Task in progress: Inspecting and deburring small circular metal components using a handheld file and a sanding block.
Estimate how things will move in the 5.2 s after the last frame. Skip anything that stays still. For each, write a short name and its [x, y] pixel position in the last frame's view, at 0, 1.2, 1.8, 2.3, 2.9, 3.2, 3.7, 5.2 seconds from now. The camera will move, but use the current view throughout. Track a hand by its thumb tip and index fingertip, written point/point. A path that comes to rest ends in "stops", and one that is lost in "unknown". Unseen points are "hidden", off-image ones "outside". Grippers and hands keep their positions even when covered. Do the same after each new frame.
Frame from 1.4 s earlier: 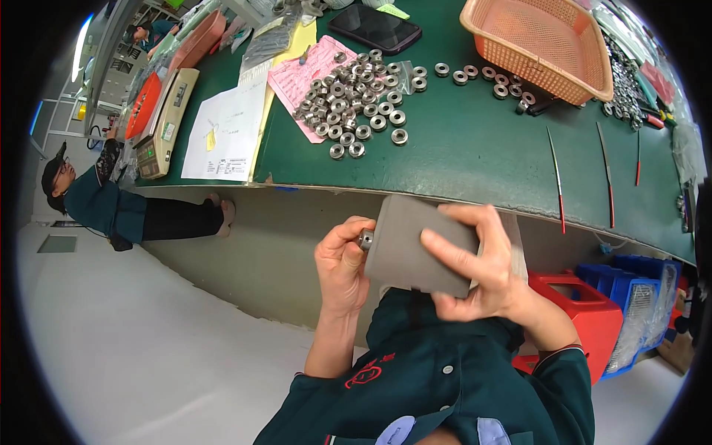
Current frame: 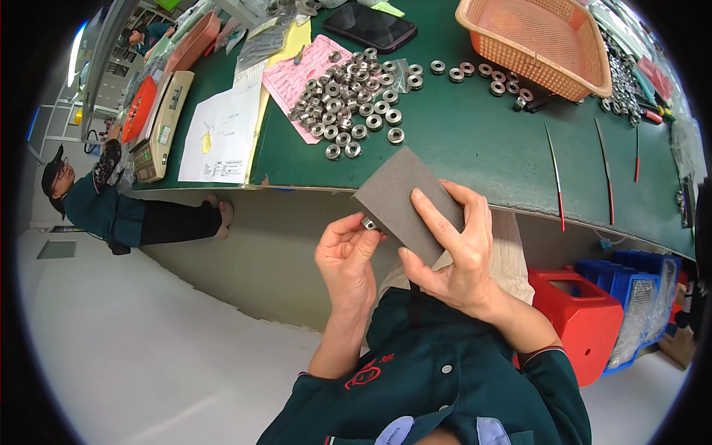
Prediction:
gray sanding block: [409, 206] [412, 184] [442, 132] [446, 137] stops
small steel ring: [369, 222] [382, 214] [377, 211] [407, 227] [408, 230] [407, 229] [404, 228] [386, 227]
left hand: [369, 234]/[356, 215] [374, 225]/[360, 204] [376, 220]/[367, 200] [405, 238]/[398, 213] [387, 226]/[407, 217] [386, 223]/[407, 211] [388, 231]/[401, 212] [364, 220]/[391, 215]
right hand: [407, 254]/[413, 196] [404, 235]/[412, 173] [436, 190]/[443, 156] [418, 231]/[417, 229] [425, 229]/[423, 218] [425, 224]/[423, 219] [430, 226]/[429, 223] [410, 235]/[409, 225]

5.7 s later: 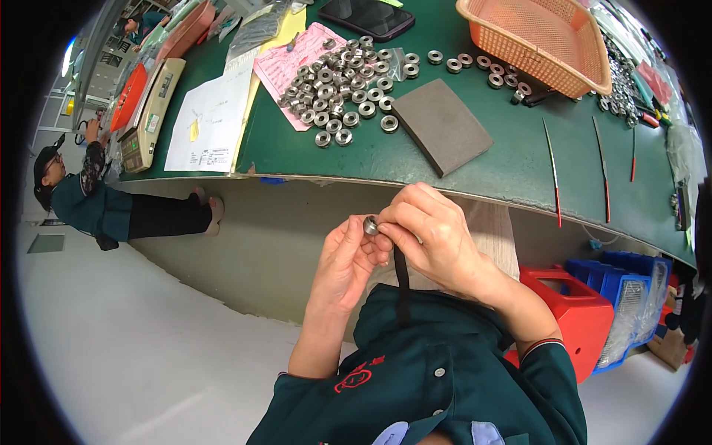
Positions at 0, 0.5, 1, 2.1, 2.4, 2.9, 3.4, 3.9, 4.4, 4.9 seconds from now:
gray sanding block: [442, 126] [435, 124] [430, 207] [411, 225] [413, 224] [408, 209] [413, 212] [411, 221] [456, 152] [512, 150]
small steel ring: [370, 226] [354, 227] [348, 219] [356, 231] [356, 228] [340, 226] [351, 230] [355, 236] [362, 227] [395, 233]
left hand: [343, 215]/[373, 221] [336, 224]/[357, 220] [331, 221]/[346, 211] [338, 228]/[350, 225] [348, 232]/[353, 225] [312, 219]/[339, 227] [328, 221]/[349, 232] [334, 220]/[357, 233] [341, 219]/[363, 219] [389, 230]/[398, 213]
right hand: [385, 228]/[386, 221] [435, 157]/[446, 117] [434, 247]/[426, 193] [413, 270]/[397, 225] [417, 270]/[401, 223] [418, 255]/[401, 205] [423, 259]/[404, 216] [427, 259]/[402, 230] [451, 197]/[451, 151] [410, 229]/[419, 216]

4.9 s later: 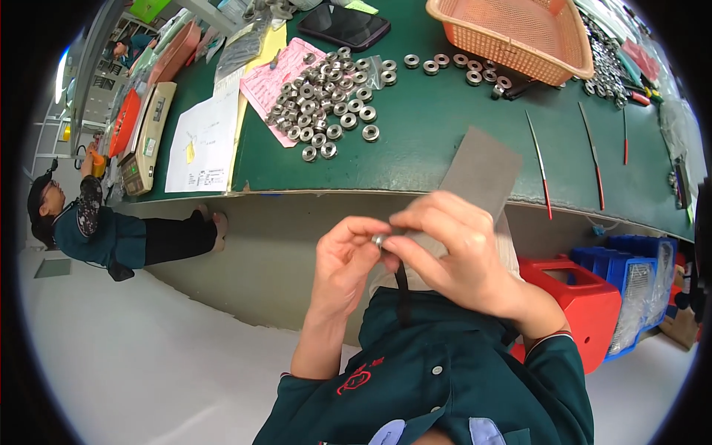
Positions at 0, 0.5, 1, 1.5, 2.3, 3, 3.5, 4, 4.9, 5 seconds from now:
small steel ring: [378, 240] [401, 225] [424, 226] [414, 204] [560, 388] [475, 78] [471, 81] [478, 81] [522, 38] [519, 40]
left hand: [373, 237]/[381, 220] [379, 228]/[398, 208] [407, 218]/[426, 215] [390, 186]/[421, 198] [520, 415]/[574, 331] [480, 89]/[472, 67] [475, 93]/[468, 72] [477, 91]/[477, 69] [519, 44]/[513, 19] [517, 45]/[512, 20]
right hand: [391, 235]/[398, 222] [413, 229]/[417, 219] [440, 225]/[437, 228] [438, 207]/[437, 207] [590, 186]/[586, 200] [578, 198]/[588, 192] [570, 197]/[579, 190] unknown

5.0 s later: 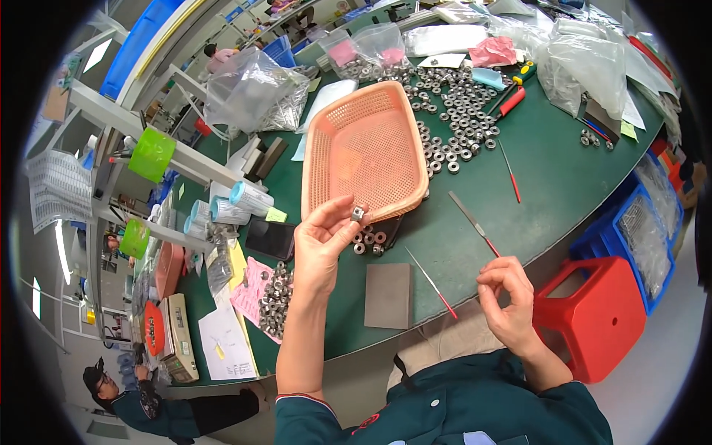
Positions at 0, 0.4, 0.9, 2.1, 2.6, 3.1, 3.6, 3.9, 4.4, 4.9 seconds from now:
gray sanding block: [388, 296] [388, 296] [383, 296] [435, 258] [401, 304] [387, 304] [387, 304] [382, 303] [331, 322] [347, 310]
small steel ring: [357, 214] [351, 226] [331, 279] [396, 267] [357, 281] [340, 288] [339, 288] [332, 300] [338, 331] [345, 370]
left hand: [355, 224]/[347, 198] [347, 240]/[344, 213] [321, 294]/[315, 275] [396, 282]/[381, 264] [345, 296]/[343, 275] [319, 301]/[327, 288] [318, 298]/[329, 287] [309, 306]/[326, 303] [318, 322]/[339, 320] [321, 371]/[337, 364]
right hand: [479, 286]/[479, 281] [445, 300]/[446, 282] [386, 325]/[368, 270] [438, 285]/[445, 220] [409, 335]/[384, 285] [382, 338]/[378, 275] [384, 341]/[372, 279] [389, 336]/[365, 283] [359, 344]/[319, 324] [374, 350]/[328, 325]

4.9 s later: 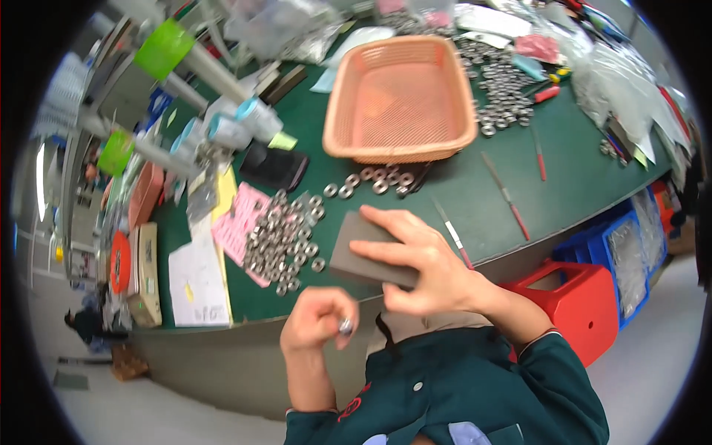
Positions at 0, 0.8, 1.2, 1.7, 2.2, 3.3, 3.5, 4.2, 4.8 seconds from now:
gray sanding block: [369, 250] [461, 267] [477, 267] [494, 261] [505, 258] [471, 263] [455, 264] [400, 241] [399, 234]
small steel ring: [346, 326] [347, 154] [349, 96] stops
orange plastic basket: [400, 100] [397, 96] [369, 97] [355, 97] [351, 102] stops
small steel ring: hidden [466, 144] [466, 144] [466, 144] [459, 147] [379, 209] [364, 220] [346, 239] [347, 242]
left hand: [329, 324]/[343, 317] [413, 159]/[406, 129] [359, 157]/[359, 151] [367, 170]/[369, 141] [440, 158]/[448, 144] [366, 220]/[369, 199] [354, 229]/[360, 210] [346, 248]/[343, 230] [351, 254]/[344, 236]
right hand: [392, 303]/[348, 265] [463, 306]/[450, 262] [479, 301]/[468, 258] [497, 298]/[489, 254] [507, 295]/[503, 247] [479, 298]/[466, 254] [466, 297]/[448, 253] [411, 273]/[390, 232] [408, 272]/[384, 230]

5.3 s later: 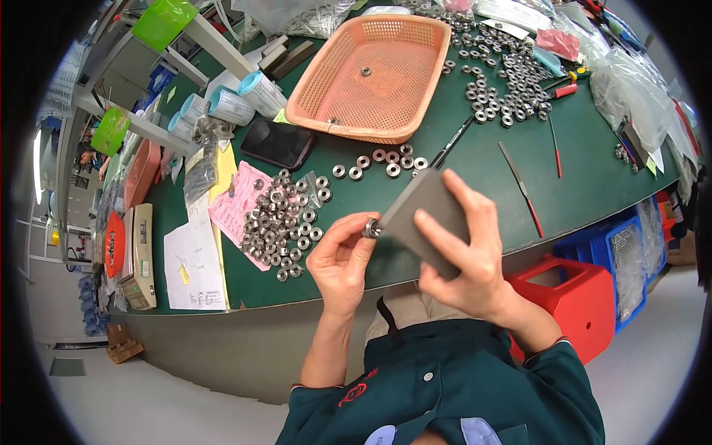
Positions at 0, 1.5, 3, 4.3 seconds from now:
small steel ring: [372, 229] [369, 230] [386, 237] [361, 222]
left hand: [370, 237]/[363, 220] [366, 240]/[361, 219] [379, 242]/[378, 227] [364, 232]/[353, 214]

